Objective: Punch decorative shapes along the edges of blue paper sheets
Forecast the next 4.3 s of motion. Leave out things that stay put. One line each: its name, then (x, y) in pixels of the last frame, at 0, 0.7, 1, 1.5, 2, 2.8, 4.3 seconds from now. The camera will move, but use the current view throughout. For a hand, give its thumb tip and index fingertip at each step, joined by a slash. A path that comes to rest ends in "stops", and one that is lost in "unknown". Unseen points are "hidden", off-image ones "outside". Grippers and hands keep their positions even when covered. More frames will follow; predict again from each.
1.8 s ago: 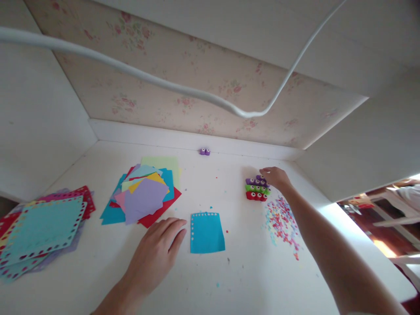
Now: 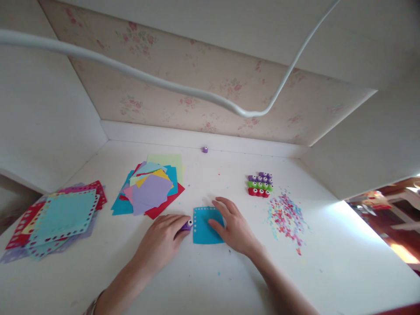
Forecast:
blue paper sheet with punched edges: (208, 226) (218, 220) (217, 221) stops
small purple craft punch: (188, 226) (197, 218) (199, 220) (201, 221) (202, 221) stops
left hand: (188, 228)/(193, 220) (190, 228)/(194, 218) (193, 228)/(196, 220) (193, 229)/(198, 221) stops
right hand: (211, 222)/(209, 205) (224, 213)/(226, 203) (222, 214)/(225, 203) (223, 215)/(225, 203) (223, 217)/(225, 205) (225, 216)/(225, 205) (226, 218)/(229, 198)

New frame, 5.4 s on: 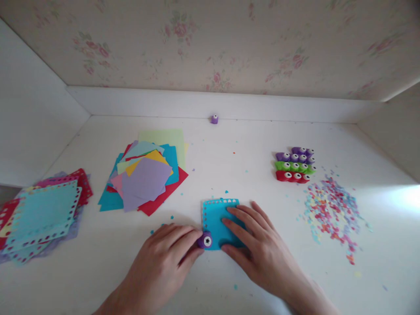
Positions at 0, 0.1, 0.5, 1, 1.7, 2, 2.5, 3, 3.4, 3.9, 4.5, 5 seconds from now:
blue paper sheet with punched edges: (221, 224) (222, 225) (221, 225) (221, 225) (220, 226) (220, 228) (221, 235) stops
small purple craft punch: (205, 241) (206, 241) (206, 240) (206, 239) (207, 243) (191, 247) (179, 249) (244, 267) (313, 148) (295, 148) stops
left hand: (202, 245)/(206, 236) (202, 245)/(206, 235) (201, 244)/(206, 235) (204, 248)/(204, 231) (206, 234)/(203, 244) (190, 237)/(190, 241) (178, 250)/(182, 233) (211, 263)/(216, 240) (199, 253)/(208, 241) (187, 242)/(195, 231) (174, 236)/(192, 231) (174, 231)/(190, 222)
right hand: (228, 245)/(221, 223) (227, 246)/(222, 224) (227, 246)/(221, 225) (226, 246)/(221, 224) (224, 249)/(220, 225) (224, 252)/(221, 227) (230, 256)/(222, 230) (248, 257)/(239, 244) (306, 142)/(306, 143) (292, 145)/(294, 147) (236, 131)/(240, 126) (203, 123)/(206, 118)

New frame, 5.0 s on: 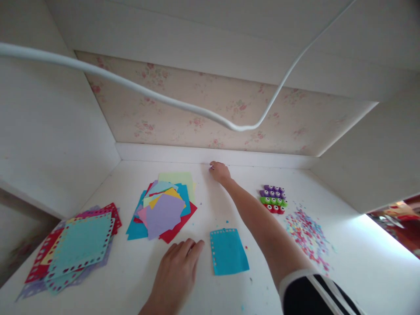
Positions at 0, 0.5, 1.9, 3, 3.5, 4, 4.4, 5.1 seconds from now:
blue paper sheet with punched edges: (228, 251) (228, 251) (235, 243) stops
small purple craft punch: (211, 166) (207, 245) (211, 255) (213, 259) stops
left hand: (192, 252)/(204, 244) (206, 257)/(205, 235) (210, 262)/(211, 249) (212, 265)/(215, 254) stops
right hand: (208, 168)/(210, 165) (209, 251)/(203, 234) (247, 236)/(244, 225) (243, 237)/(239, 236) stops

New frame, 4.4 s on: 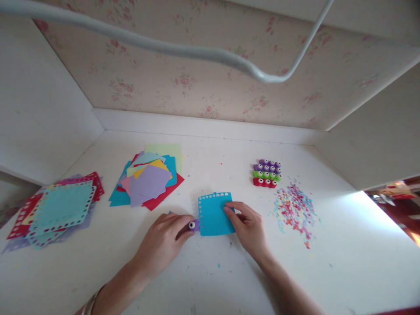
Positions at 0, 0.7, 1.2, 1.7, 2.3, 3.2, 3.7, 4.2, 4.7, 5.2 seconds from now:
blue paper sheet with punched edges: (216, 214) (215, 215) (215, 214) (215, 214) (217, 214) (214, 213) (208, 211) stops
right hand: (226, 209)/(223, 207) (226, 209)/(223, 209) (225, 210)/(222, 210) (228, 213)/(223, 211) (229, 209)/(225, 209) (222, 211)/(220, 205) (218, 223)/(212, 211) (214, 224)/(211, 211) stops

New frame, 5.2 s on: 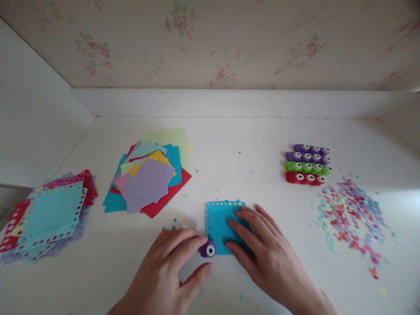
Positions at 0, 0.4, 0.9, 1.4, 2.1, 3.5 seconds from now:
small purple craft punch: (208, 249) (210, 259) (213, 267) (174, 280) outside hidden
left hand: (206, 257)/(210, 240) (210, 250)/(215, 242) (210, 245)/(207, 248) (169, 254)/(177, 242) (193, 298)/(203, 278) (201, 238)/(209, 239)
right hand: (232, 243)/(228, 224) (232, 245)/(229, 226) (232, 248)/(230, 228) (232, 249)/(230, 230) outside/(217, 300) unknown

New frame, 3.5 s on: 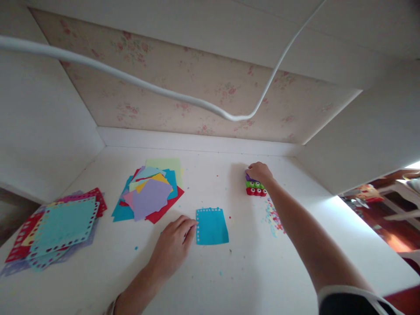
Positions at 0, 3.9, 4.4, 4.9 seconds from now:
left hand: (195, 227)/(200, 229) (187, 229)/(191, 237) stops

